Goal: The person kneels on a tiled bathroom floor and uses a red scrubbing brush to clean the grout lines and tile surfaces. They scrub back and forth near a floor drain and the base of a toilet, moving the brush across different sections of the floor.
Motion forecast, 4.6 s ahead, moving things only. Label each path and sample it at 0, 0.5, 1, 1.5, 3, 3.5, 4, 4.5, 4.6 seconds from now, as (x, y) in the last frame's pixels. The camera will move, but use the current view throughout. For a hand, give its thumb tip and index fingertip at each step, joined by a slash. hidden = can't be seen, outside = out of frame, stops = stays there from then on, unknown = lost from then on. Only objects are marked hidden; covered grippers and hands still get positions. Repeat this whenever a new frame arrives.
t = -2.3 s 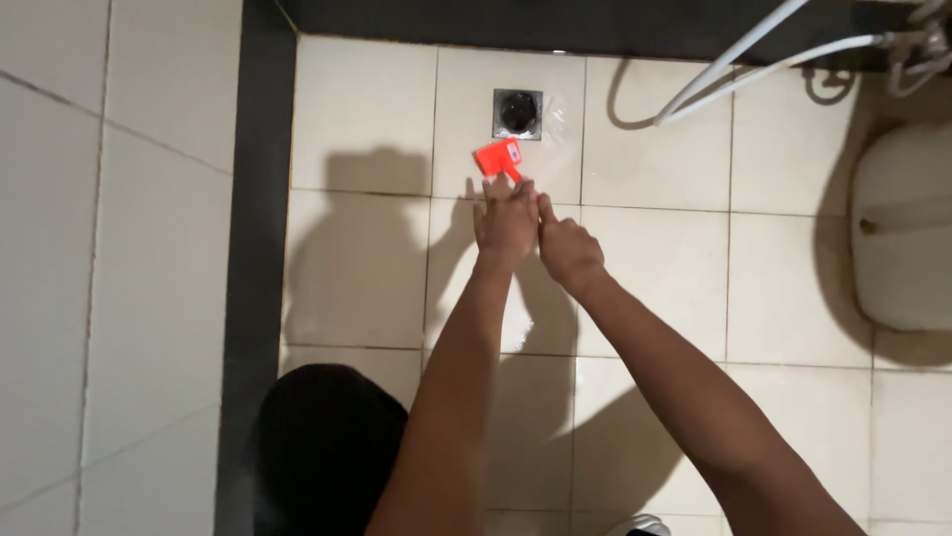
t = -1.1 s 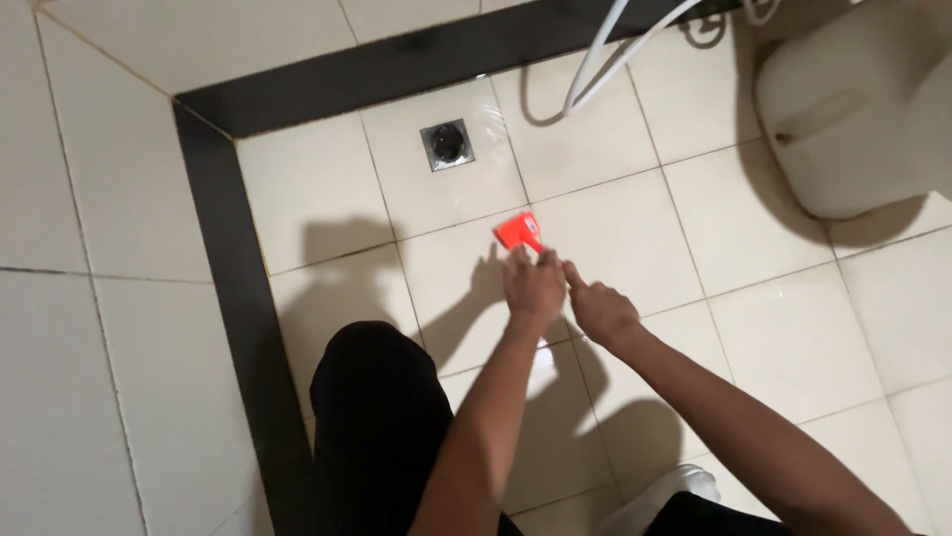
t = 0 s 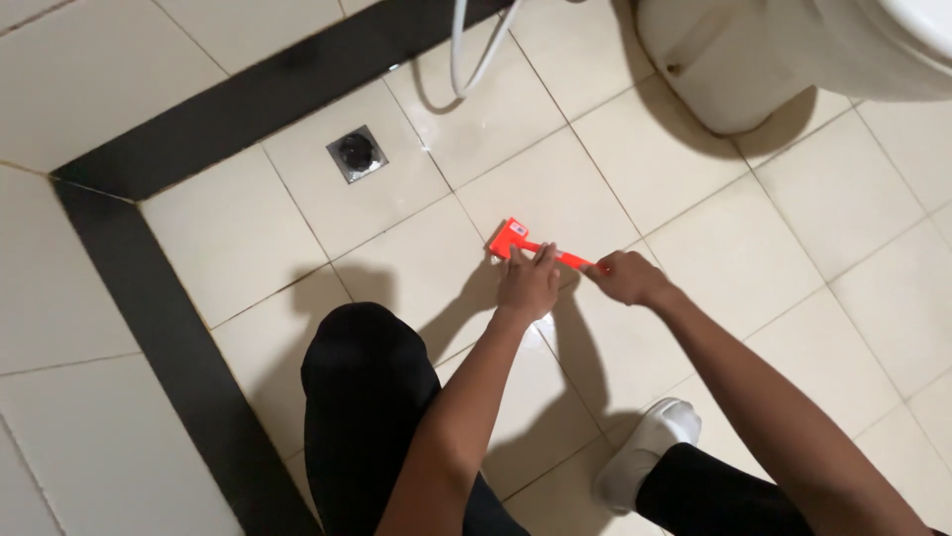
red scrubbing brush: (535, 249) (521, 228) (540, 234) (515, 223) (540, 231) (529, 221) (533, 223) (536, 231) (516, 220)
left hand: (556, 271)/(549, 244) (542, 265)/(536, 226) (560, 267)/(558, 231) (543, 244)/(528, 221) (570, 255)/(560, 231) (562, 246)/(544, 220) (568, 245)/(550, 223) (567, 258)/(557, 230) (543, 250)/(534, 222)
right hand: (585, 265)/(597, 267) (559, 246)/(571, 271) (583, 249)/(606, 280) (549, 243)/(572, 274) (585, 250)/(610, 282) (563, 243)/(588, 274) (572, 245)/(595, 279) (578, 249)/(605, 281) (553, 242)/(579, 274)

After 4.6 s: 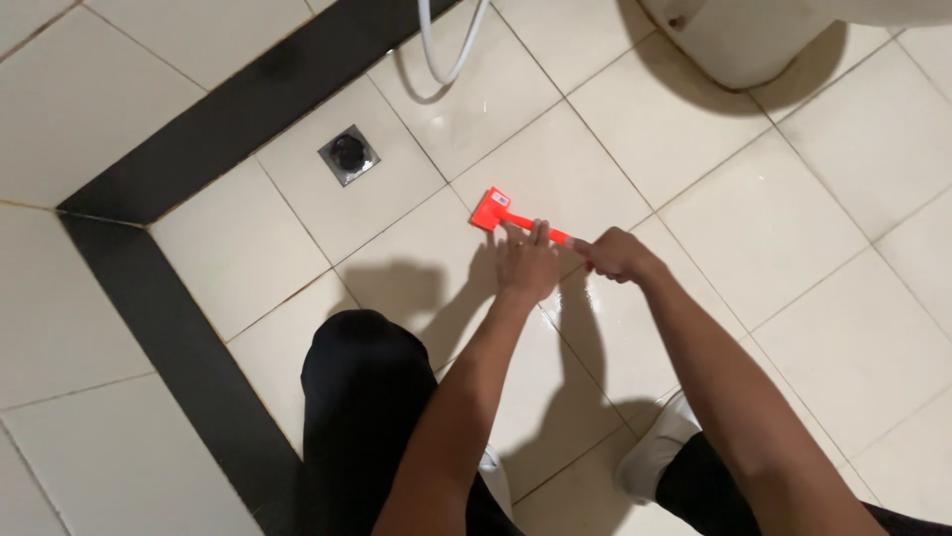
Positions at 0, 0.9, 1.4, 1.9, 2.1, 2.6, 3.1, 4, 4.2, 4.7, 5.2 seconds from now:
red scrubbing brush: (522, 222) (552, 224) (510, 208) (564, 213) (551, 210) (536, 204) (571, 211) (586, 206) (582, 207) (539, 192) (584, 208)
left hand: (555, 252)/(542, 221) (580, 253)/(575, 221) (534, 238)/(524, 207) (590, 246)/(585, 213) (579, 241)/(571, 208) (560, 237)/(551, 206) (594, 247)/(591, 214) (604, 246)/(603, 212) (598, 248)/(597, 212) (558, 230)/(553, 194) (601, 247)/(598, 211)
right hand: (564, 242)/(596, 273) (595, 238)/(630, 271) (545, 226)/(576, 259) (607, 233)/(635, 273) (589, 228)/(619, 265) (572, 229)/(597, 259) (609, 238)/(640, 273) (622, 233)/(650, 274) (616, 231)/(642, 269) (571, 216)/(601, 255) (620, 230)/(648, 269)

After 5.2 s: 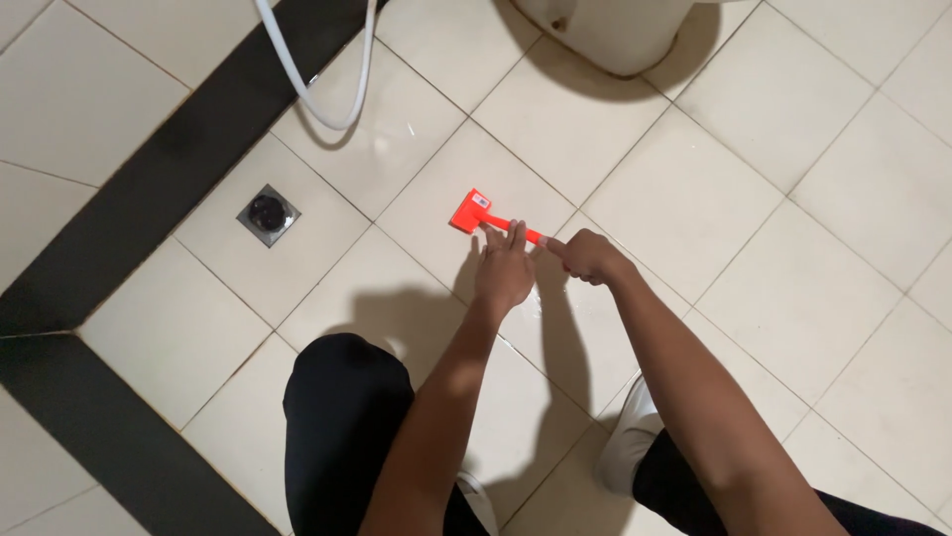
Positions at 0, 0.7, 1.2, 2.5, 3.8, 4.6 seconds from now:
red scrubbing brush: (501, 223) (530, 231) (532, 228) (481, 213) (587, 245) (436, 182)
left hand: (527, 257)/(518, 223) (559, 261)/(548, 230) (565, 257)/(554, 221) (501, 246)/(492, 214) (611, 275)/(603, 241) (462, 211)/(446, 178)
right hand: (538, 238)/(573, 269) (578, 249)/(602, 282) (585, 243)/(613, 272) (514, 233)/(535, 273) (653, 288)/(646, 252) (513, 228)/(488, 186)

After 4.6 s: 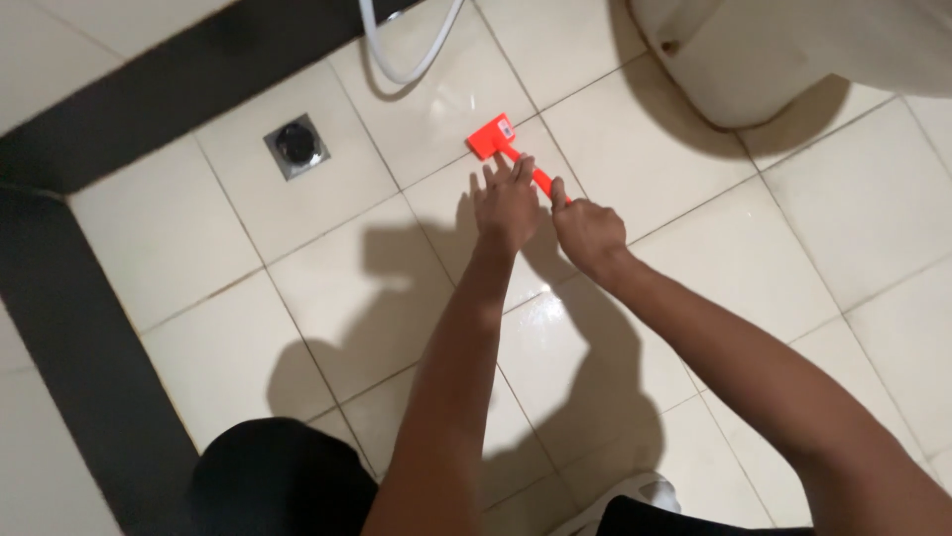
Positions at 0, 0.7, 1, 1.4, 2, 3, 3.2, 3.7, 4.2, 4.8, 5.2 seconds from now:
red scrubbing brush: (515, 156) (439, 186) (408, 197) (344, 215) (311, 242) (291, 246) (280, 268) (264, 274) (260, 279) (266, 279) (280, 262)
left hand: (529, 192)/(524, 155) (464, 216)/(453, 184) (423, 233)/(410, 212) (374, 246)/(374, 234) (320, 287)/(318, 291) (302, 288)/(283, 289) (283, 307)/(259, 297) (283, 300)/(262, 289) (279, 311)/(263, 298) (287, 306)/(262, 294) (312, 290)/(268, 274)
right hand: (576, 224)/(564, 176) (495, 236)/(484, 198) (430, 242)/(439, 207) (392, 270)/(353, 221) (325, 294)/(277, 273) (311, 297)/(304, 295) (301, 322)/(291, 322) (292, 332)/(276, 324) (298, 337)/(284, 329) (306, 330)/(273, 306) (319, 271)/(336, 287)

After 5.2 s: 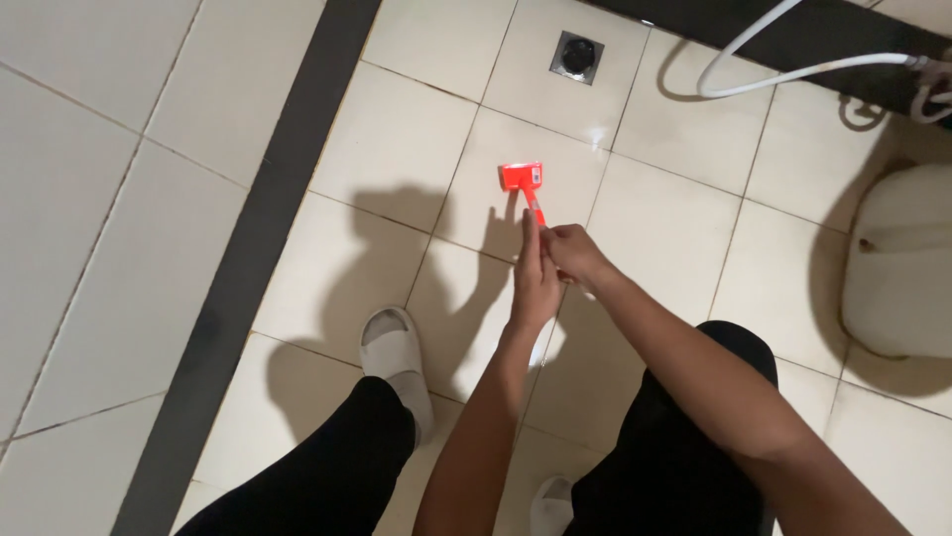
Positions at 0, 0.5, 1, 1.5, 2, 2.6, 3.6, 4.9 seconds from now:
red scrubbing brush: (533, 201) (584, 235) (546, 172) (574, 196) (544, 171) (603, 214) (591, 132) (674, 255)
left hand: (543, 246)/(528, 207) (617, 276)/(615, 233) (573, 210)/(575, 184) (601, 228)/(610, 208) (561, 210)/(570, 182) (615, 232)/(609, 213) (596, 151)/(599, 141) (675, 279)/(679, 260)
right hand: (542, 229)/(535, 248) (629, 268)/(623, 266) (574, 202)/(580, 228) (611, 217)/(619, 251) (570, 193)/(577, 229) (637, 254)/(642, 233) (601, 196)/(608, 154) (675, 320)/(688, 278)

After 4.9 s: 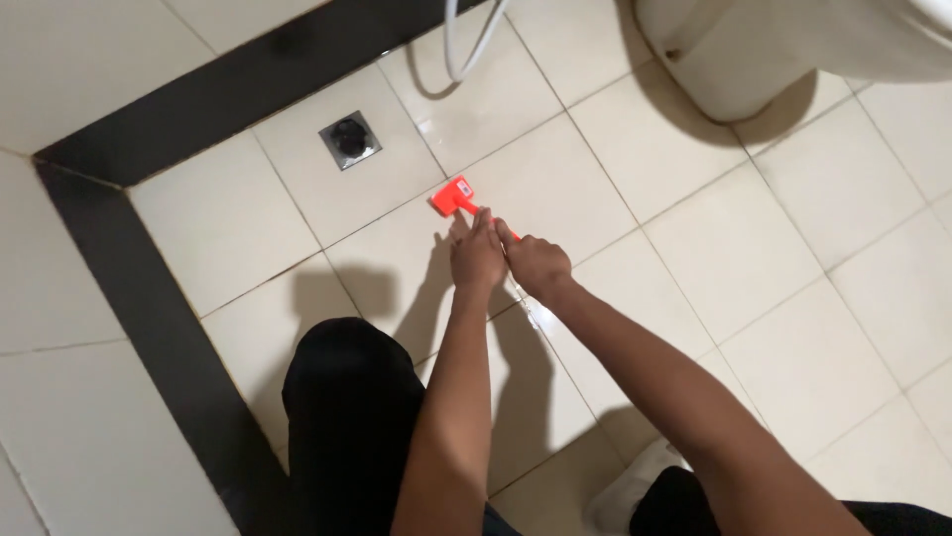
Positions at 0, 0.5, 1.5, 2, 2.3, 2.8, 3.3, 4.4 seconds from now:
red scrubbing brush: (474, 213) (560, 238) (647, 246) (653, 257) (664, 253) (643, 216) (638, 224) (653, 225)
left hand: (493, 229)/(486, 211) (583, 260)/(578, 240) (657, 270)/(655, 249) (660, 276)/(658, 258) (667, 279)/(667, 258) (648, 239)/(647, 222) (647, 247)/(646, 227) (660, 253)/(660, 234)
right hand: (522, 257)/(502, 219) (608, 301)/(592, 256) (664, 317)/(668, 267) (664, 319)/(668, 274) (673, 324)/(679, 277) (651, 276)/(656, 235) (652, 287)/(655, 243) (663, 298)/(669, 252)

